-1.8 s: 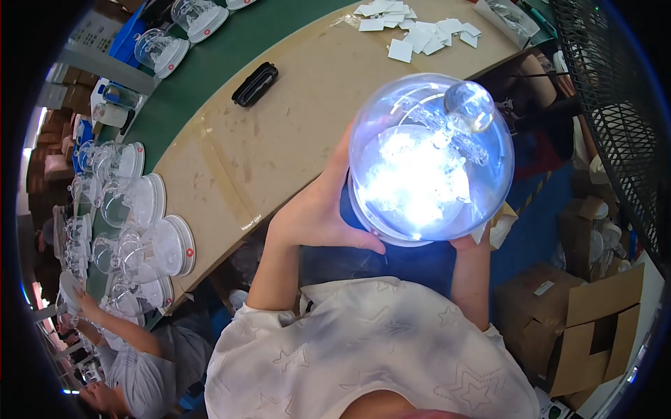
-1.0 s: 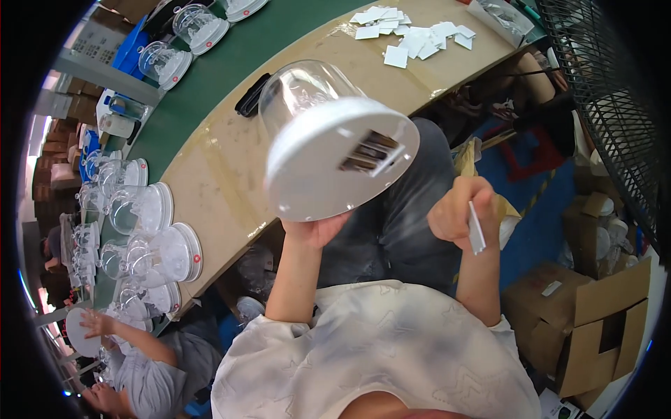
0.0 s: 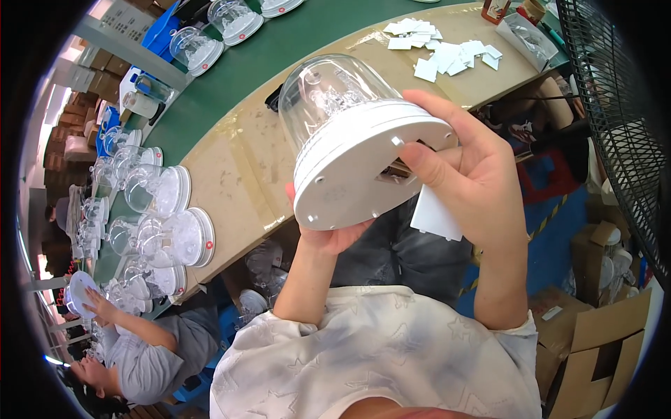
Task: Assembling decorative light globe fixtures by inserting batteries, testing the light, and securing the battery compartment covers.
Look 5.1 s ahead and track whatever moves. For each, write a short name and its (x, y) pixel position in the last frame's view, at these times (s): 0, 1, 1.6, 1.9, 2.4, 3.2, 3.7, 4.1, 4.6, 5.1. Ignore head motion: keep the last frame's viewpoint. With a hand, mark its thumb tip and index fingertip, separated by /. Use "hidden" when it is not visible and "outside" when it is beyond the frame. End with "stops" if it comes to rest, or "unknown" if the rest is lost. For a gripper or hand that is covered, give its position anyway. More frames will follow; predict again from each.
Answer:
clear dome light globe with white base: (362, 145) (363, 149) (366, 148) (370, 151) (369, 146) (499, 143) (481, 159) (478, 161) (476, 158) (427, 151)
white battery cover: (436, 213) (439, 199) (448, 204) (452, 212) (474, 218) hidden hidden hidden hidden (503, 229)
left hand: (301, 165)/(354, 133) (293, 177)/(353, 145) (291, 180)/(353, 147) (293, 173)/(356, 146) (313, 215)/(354, 141) (455, 261)/(408, 135) (472, 272)/(407, 143) (467, 272)/(409, 142) (457, 263)/(403, 137) (388, 195)/(398, 151)
right hand: (408, 149)/(408, 99) (410, 142)/(401, 104) (421, 147)/(407, 106) (422, 154)/(408, 105) (456, 167)/(434, 109) (523, 196)/(499, 164) (511, 196)/(487, 173) (481, 189)/(495, 164) (515, 196)/(497, 170) (497, 182)/(482, 131)

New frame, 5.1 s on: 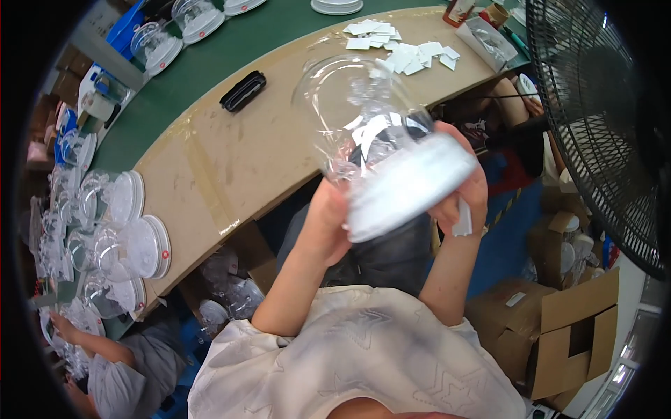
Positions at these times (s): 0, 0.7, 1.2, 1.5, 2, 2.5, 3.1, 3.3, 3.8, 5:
clear dome light globe with white base: (383, 147) (367, 154) (361, 155) (367, 154) (387, 151) (389, 151) (286, 136) (283, 137) (284, 146) (323, 155)
white battery cover: (462, 218) (434, 221) (432, 223) (439, 223) hidden hidden (426, 218) (411, 225) (429, 186) (371, 162)
left hand: (346, 190)/(352, 149) (282, 190)/(338, 152) (303, 214)/(342, 152) (312, 221)/(341, 152) (371, 239)/(347, 141) (368, 247)/(341, 136) (239, 152)/(293, 122) (234, 151)/(292, 119) (234, 165)/(290, 136) (264, 161)/(324, 145)
right hand: (454, 173)/(437, 126) (414, 168)/(410, 122) (421, 178)/(422, 134) (428, 170)/(430, 134) (448, 163)/(442, 134) (453, 162)/(440, 137) (446, 174)/(421, 133) (419, 185)/(402, 137) (437, 172)/(419, 164) (397, 165)/(400, 134)

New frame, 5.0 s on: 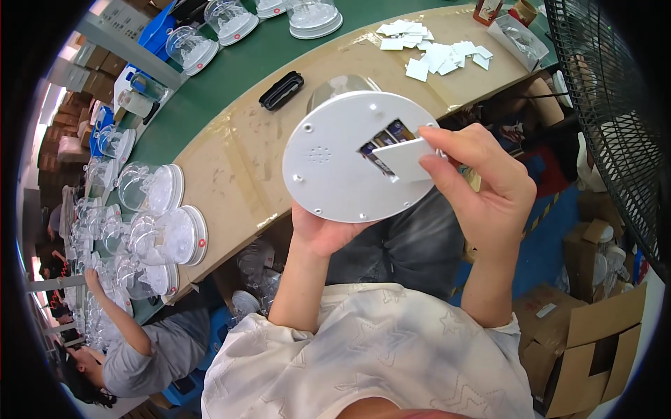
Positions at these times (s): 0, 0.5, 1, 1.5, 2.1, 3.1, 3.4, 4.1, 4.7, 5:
clear dome light globe with white base: (360, 152) (372, 153) (380, 153) (355, 121) (193, 48) (178, 80) stops
white battery cover: (405, 159) (409, 157) (419, 170) hidden hidden hidden hidden hidden hidden hidden
clear dome light globe with white base: (312, 15) (312, 15) (312, 15) (312, 15) (312, 15) outside outside (324, 50) (380, 66) (378, 69)
white battery cover: hidden hidden hidden hidden hidden (417, 76) (431, 73) (473, 82) (470, 90) (407, 111)
left hand: (304, 156)/(362, 143) (310, 148)/(375, 137) (306, 154)/(371, 141) (295, 142)/(340, 128) (221, 67)/(175, 72) (288, 21)/(235, 17) (252, 12)/(233, 19) (289, 93)/(326, 61) (288, 98)/(352, 69) (287, 99)/(353, 70)
right hand: (429, 164)/(432, 132) (432, 157)/(438, 142) (432, 166)/(446, 136) (431, 144)/(426, 120) (450, 179)/(442, 168) (417, 85)/(417, 74) (427, 75)/(430, 73) (486, 94)/(478, 91) (504, 114)/(511, 97) (442, 140)/(456, 121)

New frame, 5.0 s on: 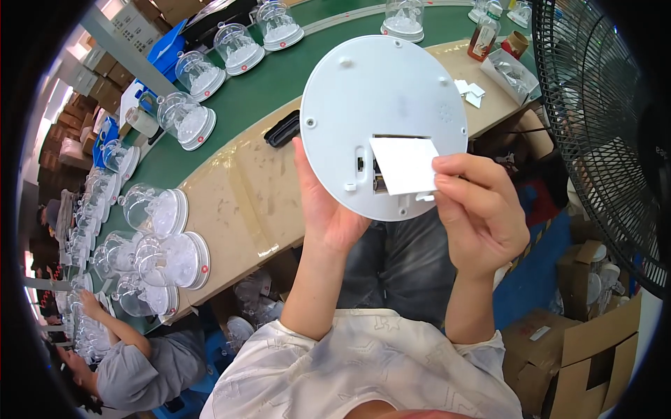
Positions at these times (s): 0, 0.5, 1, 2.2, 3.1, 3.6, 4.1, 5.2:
clear dome light globe with white base: (383, 128) (383, 133) (372, 138) (364, 130) (348, 136) (458, 179) (466, 236) (428, 266)
white battery cover: (406, 166) (411, 184) (397, 199) (387, 171) hidden hidden hidden hidden
left hand: (296, 142)/(357, 117) (311, 155)/(355, 132) (310, 162)/(358, 142) (288, 152)/(332, 125) (355, 160)/(269, 125) (407, 223)/(390, 147) (413, 276)/(408, 189) (392, 279)/(376, 191)
right hand: (434, 190)/(446, 175) (431, 209)/(441, 204) (420, 225)/(423, 222) (414, 235)/(411, 185) (450, 159)/(430, 125) (465, 180)/(441, 160) (476, 200)/(446, 181) (460, 201)/(434, 190)

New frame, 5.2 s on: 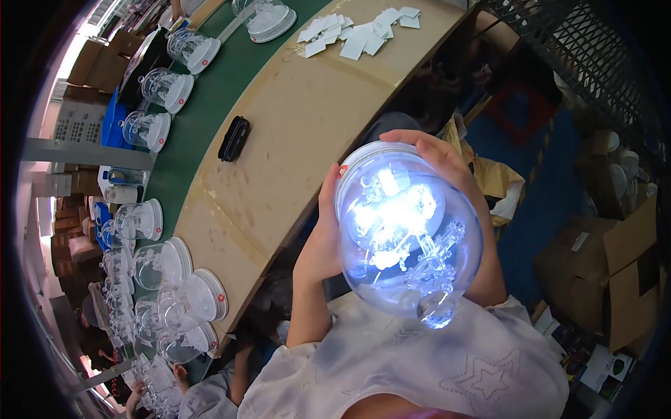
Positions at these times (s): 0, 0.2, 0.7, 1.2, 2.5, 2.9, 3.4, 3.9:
clear dome light globe with white base: (407, 228) (400, 232) (398, 216) (279, 192) (145, 176) stops
left hand: (384, 249)/(331, 165) (381, 249)/(331, 167) (380, 248)/(334, 165) (306, 225)/(243, 165) (220, 153)/(201, 148) (243, 153)/(234, 143) (242, 154)/(231, 143) (246, 122)/(218, 102)
right hand: (419, 141)/(386, 140) (415, 144)/(383, 143) (411, 142)/(382, 143) (385, 145)/(365, 142) (432, 137)/(415, 127) (428, 143)/(413, 130) (385, 81)/(388, 67) (360, 63)/(368, 43)

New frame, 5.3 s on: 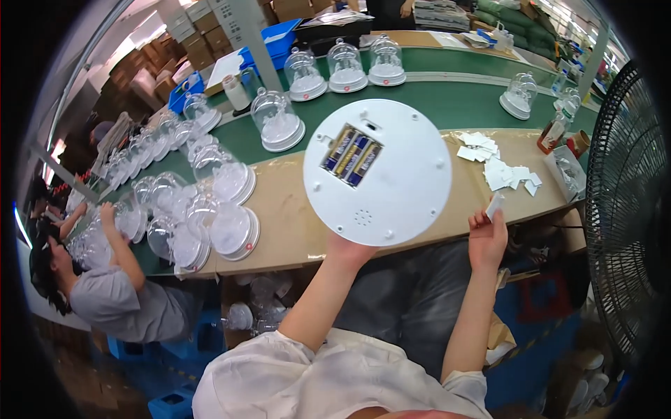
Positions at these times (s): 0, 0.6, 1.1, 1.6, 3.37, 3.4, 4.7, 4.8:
clear dome light globe with white base: (377, 172) (415, 205) (428, 216) (434, 200) (434, 207) (435, 208) (450, 223) (449, 222)
white battery cover: (494, 205) (510, 287) (415, 291) (430, 276) (498, 201) (499, 202) (509, 228) (500, 222)
left hand: (342, 191)/(373, 174) (365, 200)/(397, 186) (353, 194)/(405, 187) (352, 187)/(404, 173) (370, 183)/(410, 180) (372, 183)/(412, 180) (376, 187)/(415, 185) (380, 186)/(419, 186)
right hand: (503, 211)/(493, 198) (536, 265)/(513, 275) (429, 278)/(439, 283) (450, 262)/(443, 268) (510, 214)/(515, 206) (512, 215)/(517, 206) (518, 233)/(528, 202) (513, 226)/(523, 192)

